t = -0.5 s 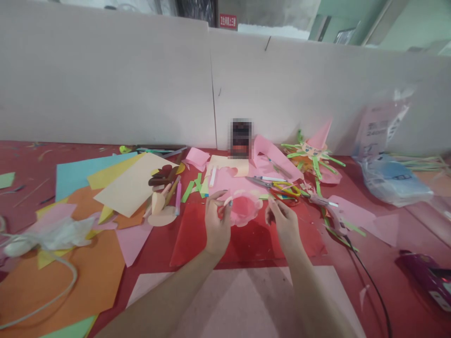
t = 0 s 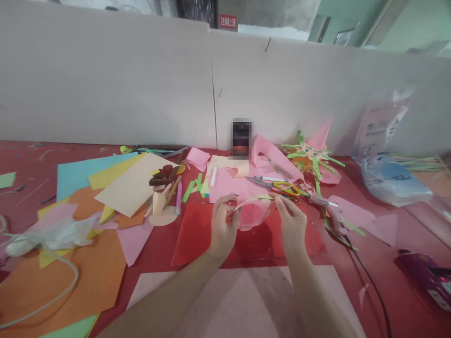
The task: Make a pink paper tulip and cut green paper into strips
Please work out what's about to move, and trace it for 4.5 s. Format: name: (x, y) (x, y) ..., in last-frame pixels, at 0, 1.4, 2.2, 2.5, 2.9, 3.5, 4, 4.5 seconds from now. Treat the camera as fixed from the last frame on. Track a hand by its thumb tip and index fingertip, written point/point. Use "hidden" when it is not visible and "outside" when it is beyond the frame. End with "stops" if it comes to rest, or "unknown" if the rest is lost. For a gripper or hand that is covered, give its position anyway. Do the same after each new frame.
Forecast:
left hand: (213, 211)/(212, 216) (208, 206)/(209, 207) (205, 204)/(207, 205) (211, 207)/(210, 199) (214, 209)/(218, 203) (216, 211)/(221, 209) stops

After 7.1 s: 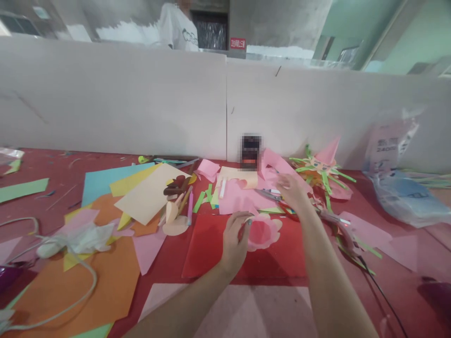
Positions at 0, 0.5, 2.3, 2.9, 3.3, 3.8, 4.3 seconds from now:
pink paper cone with scalloped flower rim: (262, 231) (262, 211) (264, 231) (268, 237) (263, 224) (262, 222) (260, 213)
left hand: (224, 225)/(230, 221) (229, 230)/(227, 213) (229, 218)/(225, 231) (231, 220)/(229, 231) (226, 216)/(224, 226) (225, 217)/(225, 225) (224, 217)/(226, 214)
right hand: (251, 186)/(251, 180) (241, 189)/(238, 192) (238, 216)/(248, 221) (235, 217)/(243, 224) (237, 209)/(242, 216) (237, 206)/(241, 213) (238, 200)/(241, 207)

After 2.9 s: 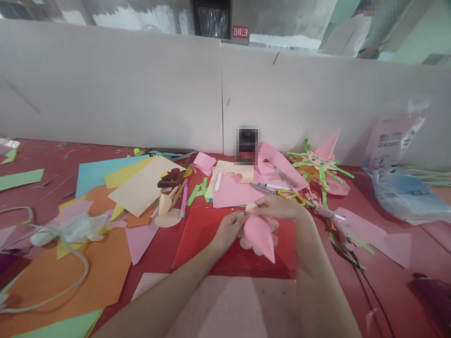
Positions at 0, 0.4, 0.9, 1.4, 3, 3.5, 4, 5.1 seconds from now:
pink paper cone with scalloped flower rim: (259, 233) (255, 220) (254, 217) (252, 209) (248, 206) (246, 204) (236, 196) (251, 202)
left hand: (223, 215)/(221, 226) (218, 211)/(216, 221) (217, 211)/(217, 220) (216, 211)/(219, 209) (211, 208)/(211, 205) (210, 209)/(210, 205) (204, 205)/(204, 204) (212, 209)/(214, 207)
right hand: (227, 212)/(235, 220) (230, 204)/(234, 211) (229, 201)/(233, 209) (231, 195)/(234, 203) (268, 178)/(271, 183) (283, 172)/(284, 178) (231, 221)/(229, 225) (237, 195)/(238, 202)

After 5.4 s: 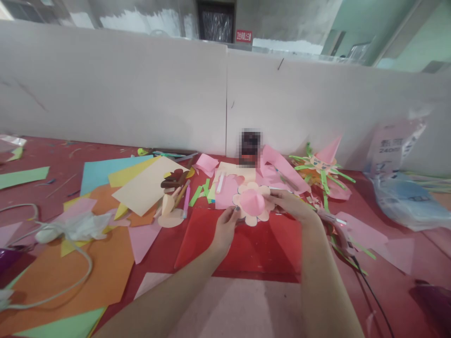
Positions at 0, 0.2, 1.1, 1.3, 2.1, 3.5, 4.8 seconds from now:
pink paper cone with scalloped flower rim: (252, 203) (253, 201) (229, 183) (224, 180) (223, 179) stops
left hand: (216, 211)/(218, 214) (214, 210)/(217, 216) (226, 220)/(228, 229) (227, 221)/(228, 229) (226, 220)/(228, 229) (239, 233)/(240, 235) (202, 261)/(195, 277)
right hand: (240, 200)/(238, 203) (243, 198)/(246, 203) (220, 190)/(217, 192) (216, 188)/(213, 190) (223, 183)/(220, 184) (244, 229)/(237, 230) (259, 225)/(253, 226)

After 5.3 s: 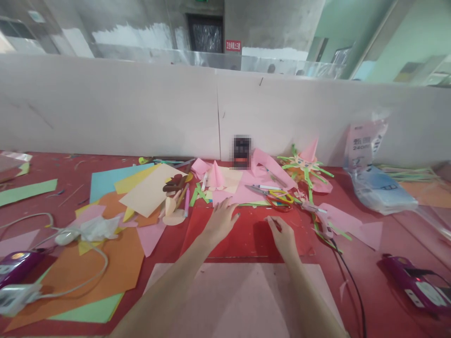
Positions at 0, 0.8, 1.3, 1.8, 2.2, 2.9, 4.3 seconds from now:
pink paper cone with scalloped flower rim: (215, 178) (215, 178) (214, 178) (209, 179) (212, 177) (263, 197) (237, 232)
right hand: (246, 221)/(243, 223) (235, 209)/(229, 206) (193, 175)/(199, 169) (187, 179)/(192, 173) (189, 178)/(194, 171) (244, 199)/(248, 193) (220, 235)/(219, 219)

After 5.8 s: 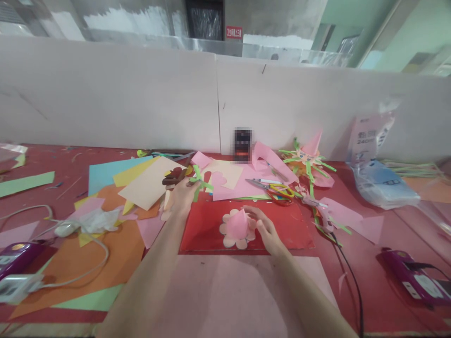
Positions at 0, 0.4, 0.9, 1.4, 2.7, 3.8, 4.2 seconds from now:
bunch of short green paper strips: (200, 182) (234, 203) (230, 198) (235, 200) (250, 201) stops
small cream paper strip: hidden hidden (248, 182) (208, 168) stops
left hand: (177, 184)/(176, 185) (214, 202)/(210, 203) (207, 196)/(206, 200) (211, 199)/(207, 205) (222, 208)/(222, 210) (219, 201)/(220, 200) (225, 211)/(226, 210)
right hand: (232, 221)/(222, 211) (223, 202)/(220, 202) (232, 179)/(230, 181) (213, 180)/(211, 173) (241, 206)/(241, 202) (251, 203)/(249, 198) (225, 212)/(225, 209)

